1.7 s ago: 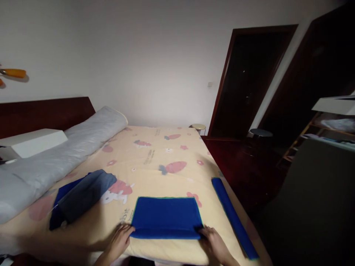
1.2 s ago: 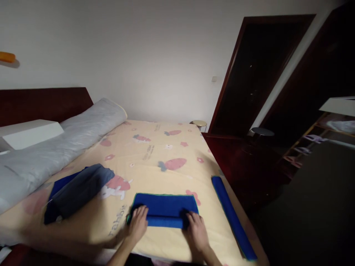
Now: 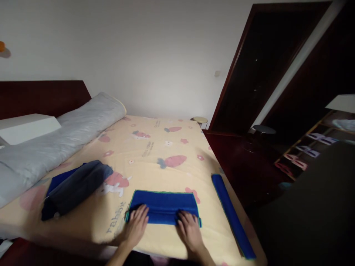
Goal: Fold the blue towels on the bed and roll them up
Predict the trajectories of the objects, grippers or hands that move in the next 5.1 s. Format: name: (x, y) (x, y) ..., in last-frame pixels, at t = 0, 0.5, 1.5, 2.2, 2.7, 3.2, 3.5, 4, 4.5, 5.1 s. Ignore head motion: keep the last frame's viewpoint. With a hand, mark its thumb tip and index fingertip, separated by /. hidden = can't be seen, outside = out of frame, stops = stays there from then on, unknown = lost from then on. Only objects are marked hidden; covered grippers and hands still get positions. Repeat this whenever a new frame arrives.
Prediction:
left hand: (147, 219)/(150, 210) (145, 215)/(147, 205) (125, 201)/(127, 191) (130, 219)/(141, 211) (132, 218)/(138, 214) (139, 212)/(142, 201) (157, 214)/(161, 202) (124, 217)/(131, 204) (133, 211)/(140, 205) (156, 213)/(163, 199)
right hand: (179, 222)/(177, 215) (182, 220)/(180, 211) (205, 212)/(202, 204) (196, 225)/(189, 218) (195, 219)/(190, 216) (185, 219)/(184, 207) (167, 215)/(165, 204) (204, 224)/(200, 211) (196, 216)/(192, 213) (169, 214)/(165, 201)

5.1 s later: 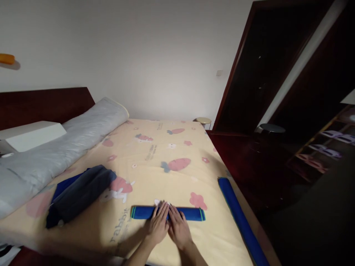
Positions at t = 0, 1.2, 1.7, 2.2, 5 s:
blue towel with green trim: (168, 214) (172, 202) (187, 222) (199, 226) (227, 213)
gray-blue towel with white lettering: (82, 193) (82, 193) (82, 193) (82, 193) (105, 175)
left hand: (161, 221)/(167, 205) (146, 216)/(153, 206) (176, 245)/(178, 230) (184, 249)/(185, 237) (126, 165)/(126, 169)
right hand: (174, 222)/(170, 208) (197, 197)/(193, 193) (197, 210)/(192, 199) (213, 210)/(208, 203) (206, 242)/(201, 240)

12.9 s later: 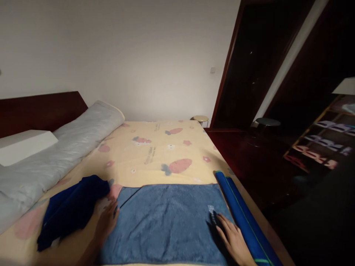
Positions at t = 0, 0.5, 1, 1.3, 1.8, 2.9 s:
left hand: (117, 214)/(119, 207) (127, 196)/(126, 190) (130, 192)/(129, 185) (154, 204)/(156, 193) (168, 210)/(172, 197) (180, 197)/(179, 187)
right hand: (217, 234)/(215, 220) (206, 195)/(210, 188) (204, 195)/(208, 188) (182, 206)/(182, 196) (185, 212)/(185, 202) (205, 192)/(207, 188)

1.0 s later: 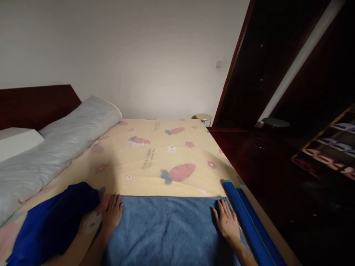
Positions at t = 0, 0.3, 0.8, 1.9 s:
left hand: (123, 205)/(123, 196) (151, 222)/(154, 208) (169, 231)/(173, 214) (182, 214)/(182, 200)
right hand: (211, 211)/(215, 202) (186, 226)/(185, 212) (190, 235)/(188, 220) (213, 208)/(215, 201)

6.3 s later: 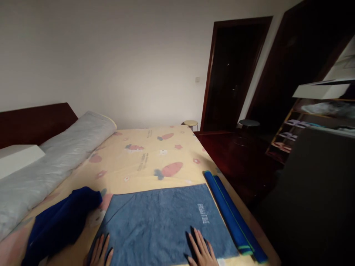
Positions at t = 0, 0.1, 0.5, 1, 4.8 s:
right hand: (190, 259)/(190, 238) (191, 258)/(190, 236) (204, 240)/(203, 223) (199, 194)/(202, 187) (205, 232)/(205, 217)

